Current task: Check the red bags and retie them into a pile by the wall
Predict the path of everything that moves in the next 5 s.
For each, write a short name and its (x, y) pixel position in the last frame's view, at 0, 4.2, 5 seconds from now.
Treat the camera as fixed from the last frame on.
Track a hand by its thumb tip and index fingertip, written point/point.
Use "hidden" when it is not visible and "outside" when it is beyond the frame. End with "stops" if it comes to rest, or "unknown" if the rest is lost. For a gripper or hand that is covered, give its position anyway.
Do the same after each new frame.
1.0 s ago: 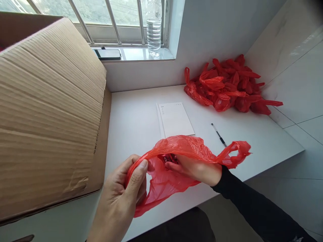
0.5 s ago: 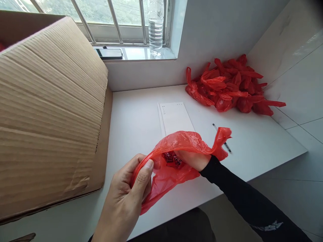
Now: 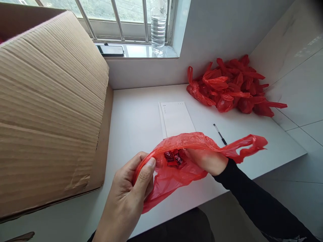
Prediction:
red plastic bag: (174, 165) (152, 169) (159, 156)
left hand: (153, 158)/(153, 181) (156, 155)/(160, 140) (165, 161)/(171, 143)
right hand: (180, 155)/(176, 159) (163, 150)/(164, 155) (176, 159)/(173, 156)

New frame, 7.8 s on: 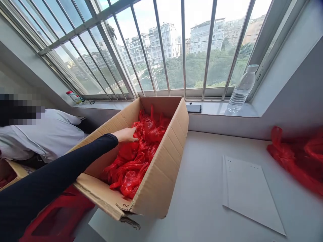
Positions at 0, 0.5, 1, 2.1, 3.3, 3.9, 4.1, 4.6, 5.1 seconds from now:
red plastic bag: (284, 155) (284, 155) (284, 155) (244, 230) (249, 230) (253, 231) (256, 233) outside outside

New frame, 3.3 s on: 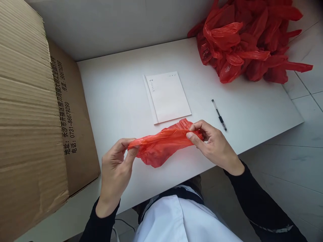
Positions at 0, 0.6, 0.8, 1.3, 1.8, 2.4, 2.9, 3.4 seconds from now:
red plastic bag: (163, 145) (165, 144) (165, 145) (171, 155) (167, 150) (169, 144) (166, 149) (163, 146)
left hand: (141, 145)/(145, 144) (142, 150)/(143, 140) (143, 158)/(147, 150) (159, 180)/(166, 185) (143, 176)/(157, 180) (153, 169)/(163, 168) (141, 170)/(156, 169) (139, 165)/(153, 165)
right hand: (185, 135)/(187, 135) (191, 136)/(194, 141) (197, 133)/(197, 141) (189, 161)/(190, 152) (175, 155)/(172, 157) (175, 150)/(171, 151) (174, 154)/(168, 158) (173, 155)/(158, 149)

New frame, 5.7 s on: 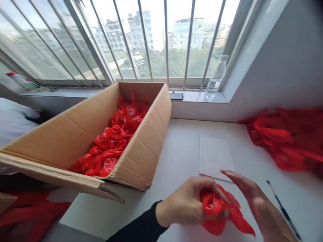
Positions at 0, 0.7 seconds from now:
red plastic bag: (216, 211) (208, 223)
left hand: (245, 235)/(228, 211) (212, 213)/(214, 214)
right hand: (246, 193)/(224, 178) (210, 211)/(208, 194)

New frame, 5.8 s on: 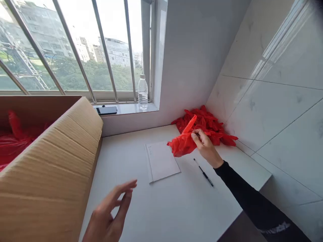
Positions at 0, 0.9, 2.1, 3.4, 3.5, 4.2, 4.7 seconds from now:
red plastic bag: (183, 143) (165, 198) (165, 203) (160, 218) (160, 218) (156, 218) (145, 220)
right hand: (193, 133)/(192, 136) (183, 189)/(182, 188) (176, 204)/(175, 195) unknown

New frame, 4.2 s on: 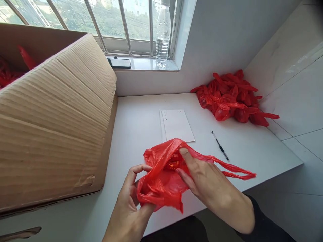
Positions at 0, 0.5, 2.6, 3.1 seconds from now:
red plastic bag: (166, 172) (156, 172) (150, 174) (150, 173)
left hand: (164, 185)/(152, 172) (139, 165)/(140, 171) (141, 175)/(141, 168) (142, 177)/(139, 163)

